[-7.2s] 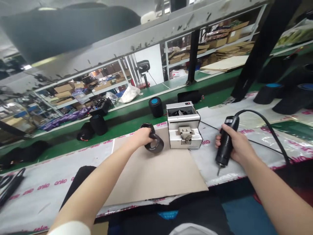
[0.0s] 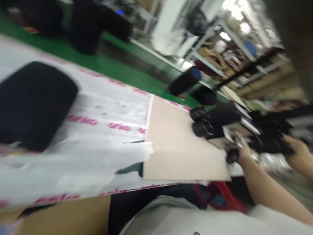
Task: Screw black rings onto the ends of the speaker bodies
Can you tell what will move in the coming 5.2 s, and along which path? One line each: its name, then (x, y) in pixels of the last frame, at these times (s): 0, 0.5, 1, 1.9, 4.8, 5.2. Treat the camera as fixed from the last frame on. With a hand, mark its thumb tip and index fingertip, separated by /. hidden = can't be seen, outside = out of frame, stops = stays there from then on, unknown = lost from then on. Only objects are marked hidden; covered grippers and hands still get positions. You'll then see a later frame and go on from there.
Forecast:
black electric screwdriver: hidden hidden (244, 155) (253, 156) hidden hidden
bunch of black rings: hidden hidden (168, 113) (187, 115) hidden (186, 115)

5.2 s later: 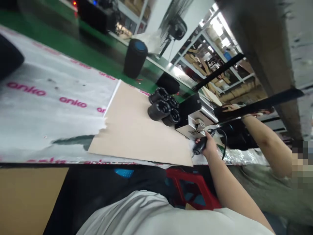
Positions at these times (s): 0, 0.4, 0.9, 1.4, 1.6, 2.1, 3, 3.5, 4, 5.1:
black electric screwdriver: hidden (204, 143) (209, 143) (211, 144) (212, 143) (212, 145) (213, 143) (211, 145) (209, 144) (228, 147)
black speaker body with blue end: (135, 59) (135, 59) (135, 59) (135, 59) (135, 59) (135, 59) (135, 59) (112, 51) (129, 121) (132, 123)
small stack of black rings: outside (53, 219) (140, 123) (138, 128) (163, 117) (180, 112) hidden hidden hidden hidden

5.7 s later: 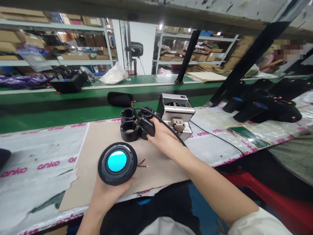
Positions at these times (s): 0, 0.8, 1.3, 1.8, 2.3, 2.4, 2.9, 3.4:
black electric screwdriver: (148, 127) (149, 137) (150, 149) (154, 148) (151, 160) (150, 162) (149, 147) (144, 144)
black speaker body with blue end: (118, 164) (124, 165) (128, 163) (127, 165) (127, 165) (127, 165) (126, 165) (125, 163)
left hand: (132, 172)/(115, 159) (140, 178)/(104, 146) (142, 172)/(113, 147) (144, 174)/(111, 144) (145, 179)/(114, 150) (145, 180)/(113, 150) (144, 177)/(101, 141) (145, 175)/(104, 141)

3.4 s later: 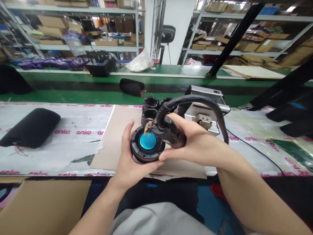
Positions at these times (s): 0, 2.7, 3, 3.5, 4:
black electric screwdriver: (170, 131) (302, 148) outside (309, 78) (293, 78)
black speaker body with blue end: (148, 145) (145, 142) (147, 147) (179, 142) (181, 142)
single black ring: (148, 144) (144, 139) (143, 142) (176, 138) (179, 139)
left hand: (164, 160)/(132, 121) (160, 148)/(147, 124) (154, 144)/(142, 126) (188, 145)/(176, 123) (190, 147)/(177, 123)
right hand: (158, 157)/(155, 130) outside unknown

